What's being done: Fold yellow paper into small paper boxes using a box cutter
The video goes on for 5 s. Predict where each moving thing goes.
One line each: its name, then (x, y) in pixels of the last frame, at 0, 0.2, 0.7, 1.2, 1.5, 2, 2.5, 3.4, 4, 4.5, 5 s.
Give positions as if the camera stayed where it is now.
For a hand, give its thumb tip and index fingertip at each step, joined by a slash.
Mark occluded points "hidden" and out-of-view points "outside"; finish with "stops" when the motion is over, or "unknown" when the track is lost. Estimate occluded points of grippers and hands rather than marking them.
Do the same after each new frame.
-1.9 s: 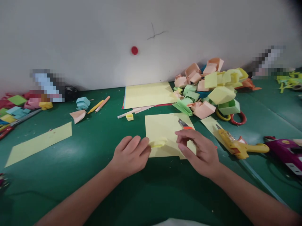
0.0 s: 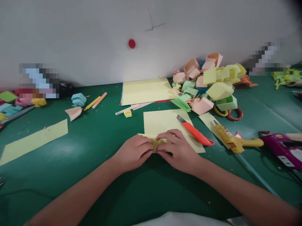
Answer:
small yellow paper square: (155, 143) (155, 142) (155, 143) (155, 143) (155, 143) (154, 142) (154, 142) (154, 140) (156, 149) (156, 152) (154, 143)
left hand: (152, 150)/(154, 151) (152, 150)/(154, 151) (151, 152)/(153, 154) (151, 153)/(153, 154) (152, 152)/(153, 154) (151, 151)/(152, 153) (149, 148)/(151, 149) (139, 141)/(142, 129) (140, 137)/(142, 139) (150, 145)/(150, 147) (157, 129)/(152, 117)
right hand: (160, 149)/(158, 152) (160, 149)/(158, 151) (160, 152)/(161, 154) (160, 153)/(157, 154) (161, 153)/(158, 154) (161, 153)/(157, 153) (161, 153)/(157, 154) (164, 154)/(155, 153) (170, 145)/(158, 141) (167, 140)/(164, 128) (166, 142)/(164, 126)

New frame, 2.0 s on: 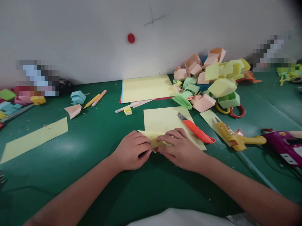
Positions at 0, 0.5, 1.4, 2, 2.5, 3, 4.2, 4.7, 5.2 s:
small yellow paper square: (154, 140) (154, 140) (154, 138) (156, 146) (156, 150) (154, 141) (157, 147) stops
left hand: (151, 149)/(152, 151) (149, 146)/(151, 147) (139, 139)/(142, 127) (140, 135)/(142, 137) (150, 143)/(150, 145) (157, 127)/(152, 114) (143, 139)/(149, 141) (142, 145)/(152, 144) (141, 144)/(151, 144)
right hand: (161, 150)/(157, 151) (161, 151)/(157, 152) (164, 152)/(155, 151) (170, 143)/(158, 139) (167, 138)/(164, 125) (166, 140)/(164, 123) (172, 139)/(171, 142) (175, 144)/(157, 146) (173, 147)/(157, 152)

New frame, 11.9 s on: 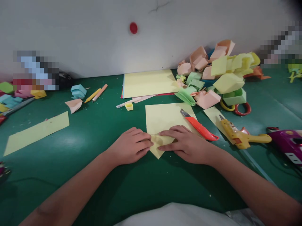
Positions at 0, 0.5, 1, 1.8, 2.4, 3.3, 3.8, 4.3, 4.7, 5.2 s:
small yellow paper square: (158, 144) (158, 144) (158, 144) (157, 144) (158, 144) (158, 143) (150, 144) (149, 144) (150, 145) (150, 147)
left hand: (149, 148)/(153, 145) (149, 148)/(153, 147) (149, 148)/(153, 146) (149, 149)/(155, 146) (145, 161)/(152, 146) (142, 162)/(152, 144) (132, 147)/(138, 129) (130, 139)/(130, 136) (130, 136)/(130, 137) (137, 134)/(135, 135)
right hand: (174, 147)/(159, 150) (174, 148)/(160, 150) (174, 148)/(159, 150) (173, 149)/(159, 149) (177, 149)/(168, 133) (171, 159)/(166, 135) (179, 153)/(172, 132) (163, 146)/(155, 137) (160, 151)/(154, 139) (161, 146)/(155, 146)

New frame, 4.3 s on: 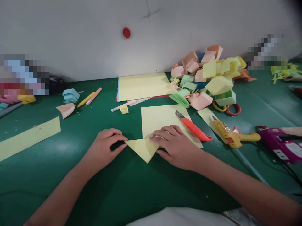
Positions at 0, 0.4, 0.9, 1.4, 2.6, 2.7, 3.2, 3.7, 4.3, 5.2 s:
small yellow paper square: (145, 148) (146, 149) (146, 151) (150, 155) (153, 155) (153, 155) (151, 150) (148, 147) (147, 143) (147, 143)
left hand: (126, 143)/(126, 140) (125, 141)/(125, 141) (132, 138)/(130, 139) (139, 147)/(136, 134) (140, 158)/(150, 155) (140, 160)/(151, 156) (139, 161)/(149, 157) (136, 150)/(140, 144) (140, 155)/(141, 151) (140, 157)/(145, 153)
right hand: (159, 149)/(151, 140) (157, 154)/(150, 142) (157, 150)/(152, 150) (159, 139)/(161, 146) (169, 154)/(154, 155) (167, 156)/(155, 155) (159, 152)/(167, 157) (156, 142)/(158, 142) (158, 157)/(151, 150) (159, 156)/(151, 150)

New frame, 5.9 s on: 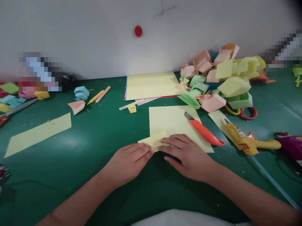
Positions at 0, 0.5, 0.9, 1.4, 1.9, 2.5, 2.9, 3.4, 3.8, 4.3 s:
left hand: (148, 157)/(152, 154) (148, 158)/(152, 153) (148, 158)/(153, 153) (148, 158)/(153, 153) (147, 158)/(153, 153) (146, 158)/(152, 153) (146, 160)/(153, 154) (148, 168)/(153, 155) (146, 166)/(153, 157) (141, 160)/(144, 165)
right hand: (167, 157)/(158, 150) (168, 157)/(158, 150) (169, 156)/(159, 151) (169, 156)/(159, 149) (169, 155)/(159, 152) (169, 156)/(157, 151) (168, 156)/(156, 151) (174, 151)/(164, 152) (179, 149)/(168, 151) (181, 148)/(170, 149)

